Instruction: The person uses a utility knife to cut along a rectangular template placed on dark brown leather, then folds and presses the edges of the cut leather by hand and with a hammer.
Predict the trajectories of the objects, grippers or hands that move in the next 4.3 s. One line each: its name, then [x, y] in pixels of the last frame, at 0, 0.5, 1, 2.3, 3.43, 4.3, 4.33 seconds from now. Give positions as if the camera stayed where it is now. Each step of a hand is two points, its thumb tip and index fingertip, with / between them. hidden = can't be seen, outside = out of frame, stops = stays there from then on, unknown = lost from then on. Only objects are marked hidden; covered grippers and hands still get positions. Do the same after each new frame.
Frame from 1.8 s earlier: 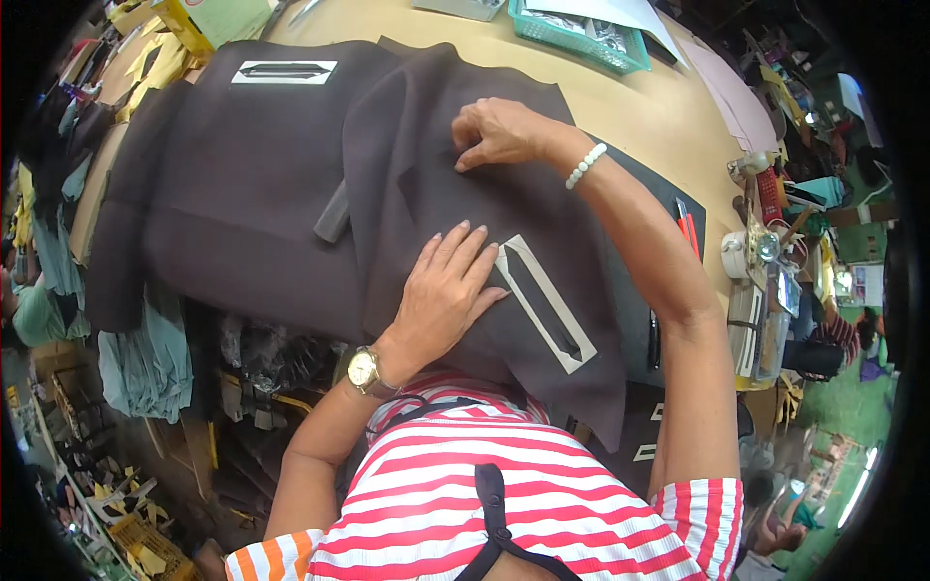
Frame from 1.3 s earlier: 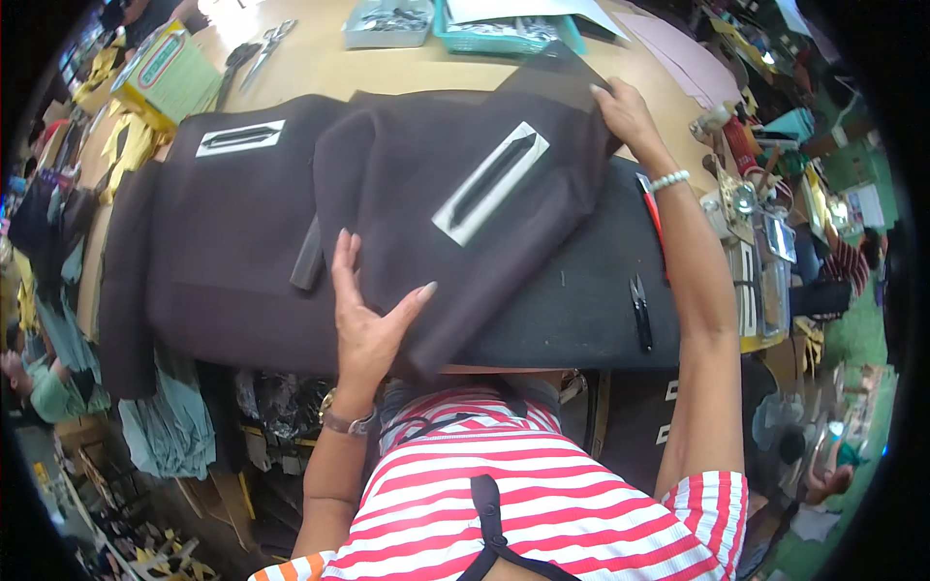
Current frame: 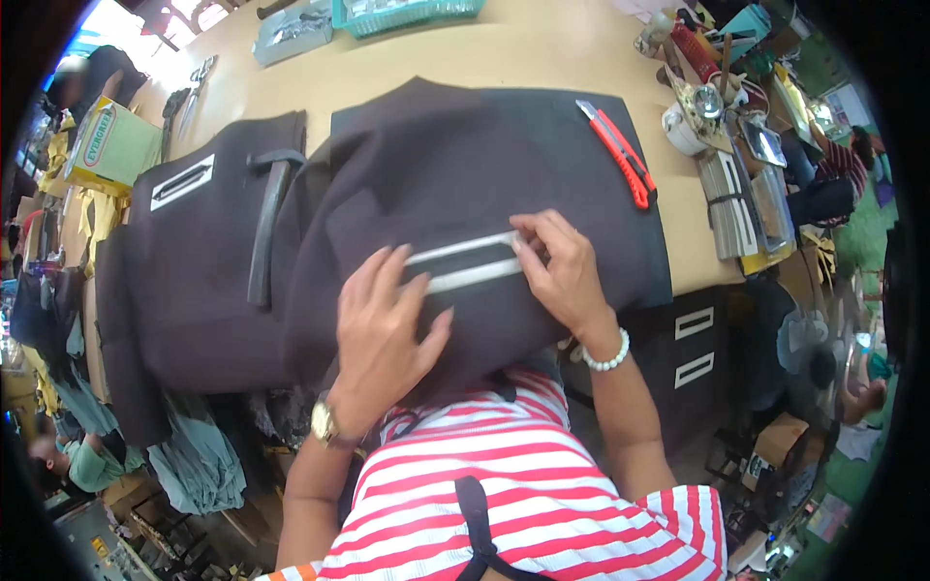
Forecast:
dark brown leather panel with slit white template: [458, 240] [442, 225] [471, 251] [430, 235] [409, 248] [374, 249] [368, 252]
left hand: [423, 313]/[420, 278] [372, 304]/[372, 274] [479, 253]/[470, 238] [453, 293]/[457, 281] [394, 315]/[385, 309] [326, 284]/[313, 257] [318, 286]/[307, 261]
right hand: [521, 243]/[518, 226] [538, 231]/[529, 218] [544, 232]/[529, 215] [523, 285]/[511, 264] [491, 269]/[499, 204] [408, 234]/[407, 185] [407, 236]/[404, 187]

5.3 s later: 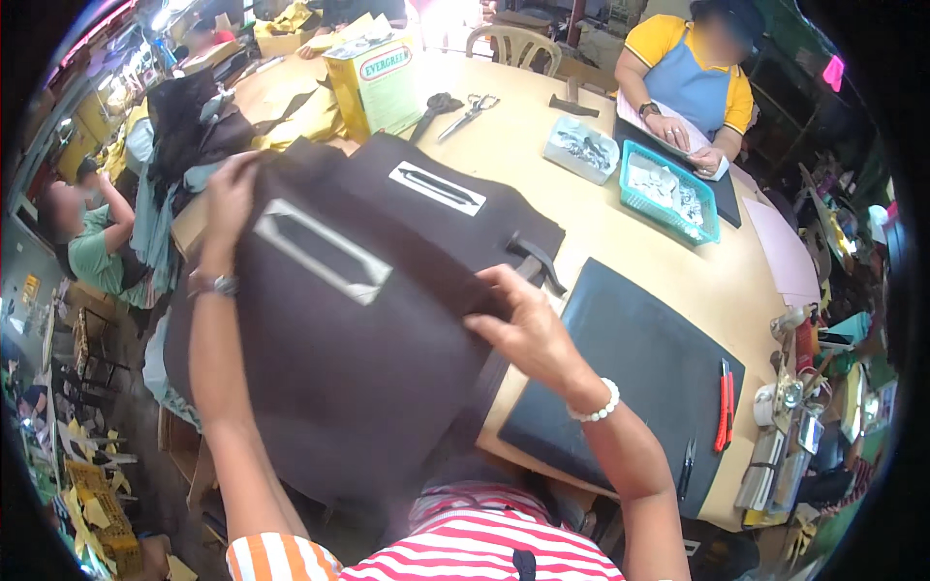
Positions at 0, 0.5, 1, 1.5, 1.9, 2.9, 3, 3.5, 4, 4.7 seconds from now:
dark brown leather panel with slit white template: [341, 327] [415, 271] [422, 284] [423, 275] stops
dark brown leather panel with uncut white template: [679, 579] [679, 579] [679, 579] [679, 579] [679, 579] outside outside outside [733, 489] [670, 439]
hammer: [532, 266] [546, 270] [559, 275] [572, 279] [490, 305] [505, 300] stops
left hand: [253, 165]/[256, 151] [379, 114]/[368, 99] [463, 206]/[440, 184] [475, 211]/[437, 179] [441, 199]/[420, 171] [622, 505]/[667, 467] [625, 502]/[667, 464] [630, 522]/[679, 486] [663, 474]/[675, 460] [626, 393]/[622, 360]
right hand: [469, 319]/[475, 279] [530, 226]/[547, 208] [547, 277]/[539, 221] [626, 241]/[619, 188] [522, 286]/[527, 245] [668, 563]/[675, 571] [666, 556]/[676, 567] outside [730, 474]/[770, 464] [647, 375]/[654, 370]

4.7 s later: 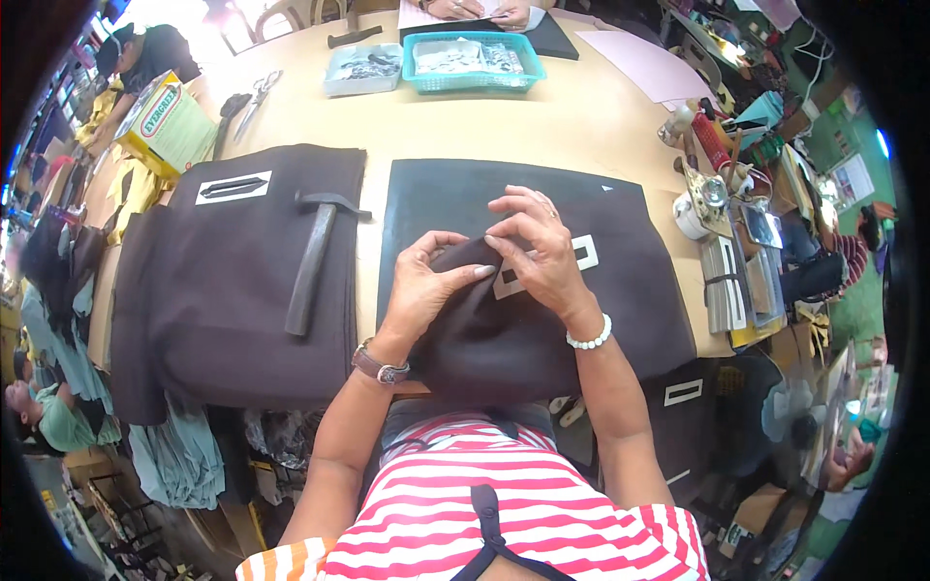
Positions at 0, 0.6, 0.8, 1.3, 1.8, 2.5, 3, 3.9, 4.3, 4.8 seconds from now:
dark brown leather panel with uncut white template: [559, 298] [487, 349] [429, 361] [196, 411] [467, 289] [451, 280] [421, 279] stops
black water bottle: [811, 279] [811, 279] [811, 279] [811, 279] [811, 279] [811, 279] [816, 259] [850, 274] [793, 374] [704, 416]
black bottle lid with clear cap and loop: hidden hidden hidden hidden hidden [839, 265] [832, 254] [882, 244] [863, 356] [775, 401]
left hand: [484, 272]/[466, 240] [336, 246]/[347, 225] [233, 299]/[229, 276] unknown
right hand: [491, 242]/[496, 233] [442, 305]/[469, 266] [424, 360]/[434, 337] [270, 475]/[275, 447] [597, 308]/[614, 298] [616, 344]/[631, 324] [817, 248]/[839, 257] unknown

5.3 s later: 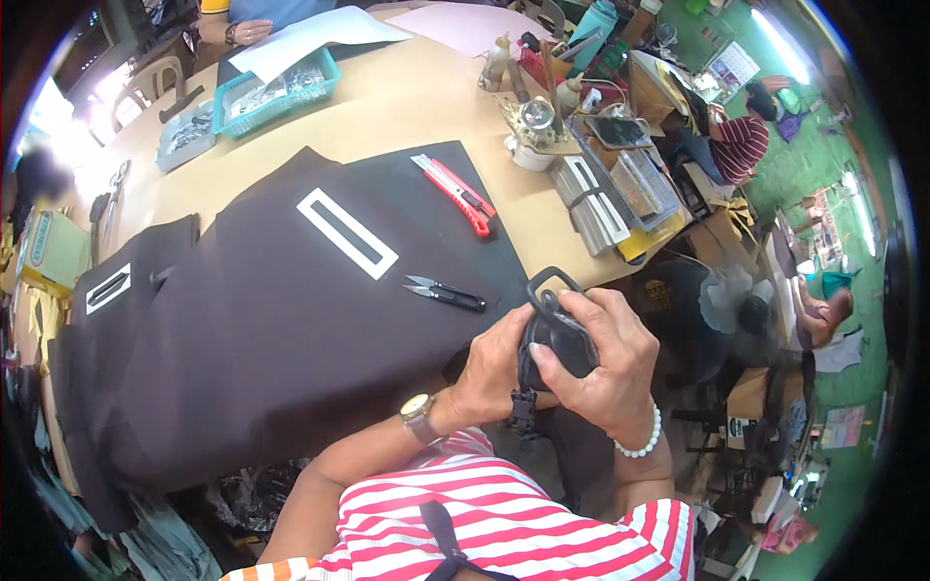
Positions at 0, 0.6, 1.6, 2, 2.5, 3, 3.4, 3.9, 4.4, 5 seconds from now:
black water bottle: [549, 359] [559, 390] [575, 370] [614, 431] [600, 473] [675, 410] [702, 380] [724, 362] [747, 344] [767, 333]
black bottle lid with clear cap and loop: [564, 334] [612, 366] [688, 327] [722, 356] [712, 363] [724, 366] hidden hidden hidden hidden
left hand: [557, 388]/[540, 298] [568, 432]/[580, 360] [580, 422]/[580, 326] [591, 493]/[626, 358] [614, 563]/[645, 510] outside/[715, 567] outside/[743, 545] [691, 568]/[763, 523] [699, 550]/[780, 502] [719, 533]/[803, 483]
right hand: [546, 345]/[572, 293] [624, 419]/[596, 314] [726, 398]/[688, 241] [766, 386]/[735, 289] [759, 397]/[724, 297] [754, 403]/[722, 297] [747, 400]/[714, 293] [741, 394]/[707, 291] [727, 389]/[698, 292] [727, 387]/[696, 292]

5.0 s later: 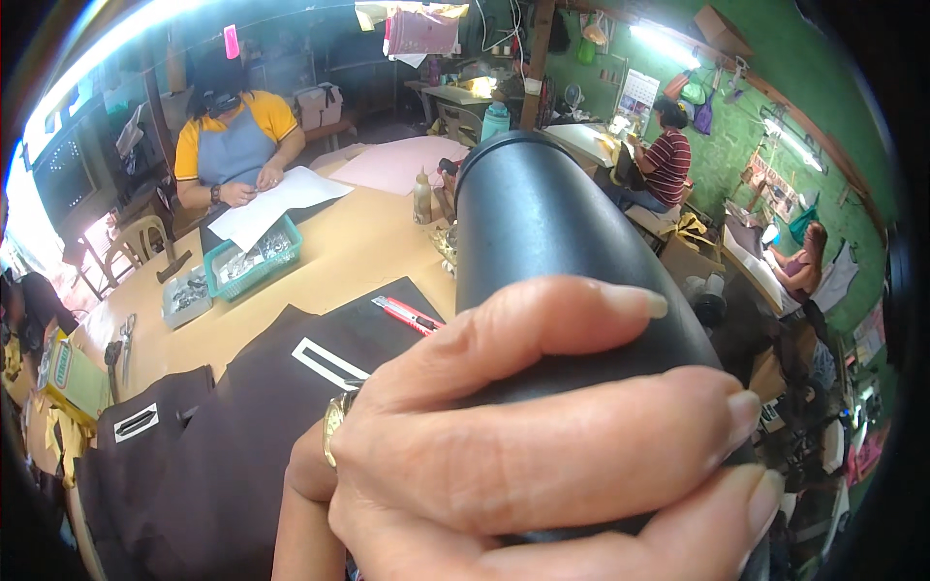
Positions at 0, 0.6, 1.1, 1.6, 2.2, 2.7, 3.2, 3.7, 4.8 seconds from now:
black water bottle: [581, 327] [587, 348] [599, 441] [532, 420] [533, 428] [523, 442] [530, 455] [517, 426] [517, 448]
black bottle lid with clear cap and loop: hidden hidden [717, 379] [551, 402] [544, 401] [536, 418] [545, 435] [524, 404] [532, 435]
left hand: [627, 480]/[657, 407] [624, 484]/[653, 406] [588, 482]/[581, 372] [558, 461]/[525, 373] [548, 468]/[529, 383] [541, 471]/[540, 395] [537, 487]/[555, 412] [539, 457]/[513, 381] [531, 486]/[542, 414]
right hand: [670, 383]/[616, 323] [672, 381]/[624, 324] [703, 448]/[696, 323] [535, 465]/[533, 352] [557, 455]/[535, 333] [537, 451]/[508, 386] [548, 467]/[515, 416] [530, 445]/[513, 359] [543, 462]/[503, 403]

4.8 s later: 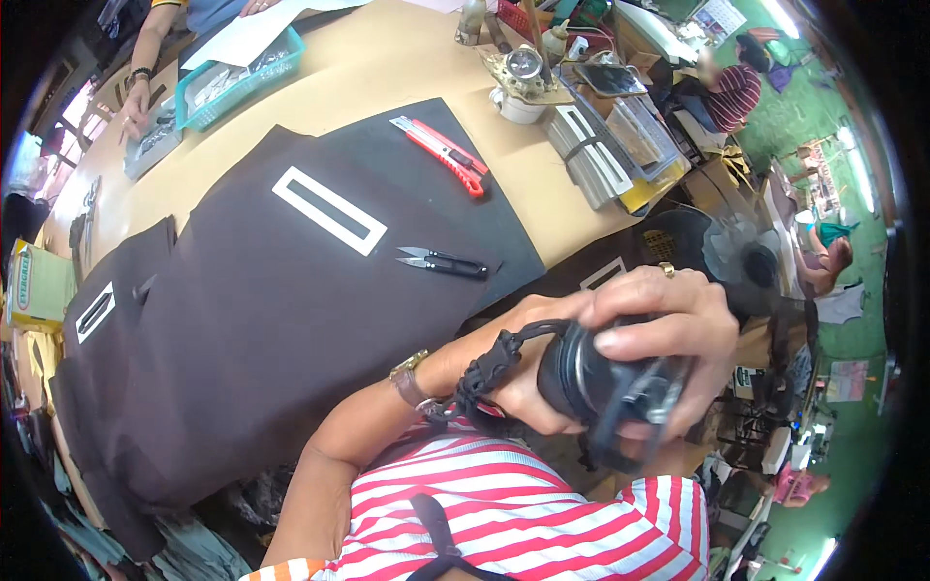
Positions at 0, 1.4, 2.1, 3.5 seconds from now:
black water bottle: [570, 370] [573, 338] [735, 214] [670, 95]
black bottle lid with clear cap and loop: [622, 385] [620, 312] [828, 200] [673, 69]
left hand: [574, 424]/[613, 336] [569, 400]/[603, 299] [652, 283]/[642, 167] [513, 318]/[498, 251]
right hand: [613, 415]/[605, 333] [615, 390]/[610, 238] [824, 190]/[848, 170] [654, 60]/[679, 50]

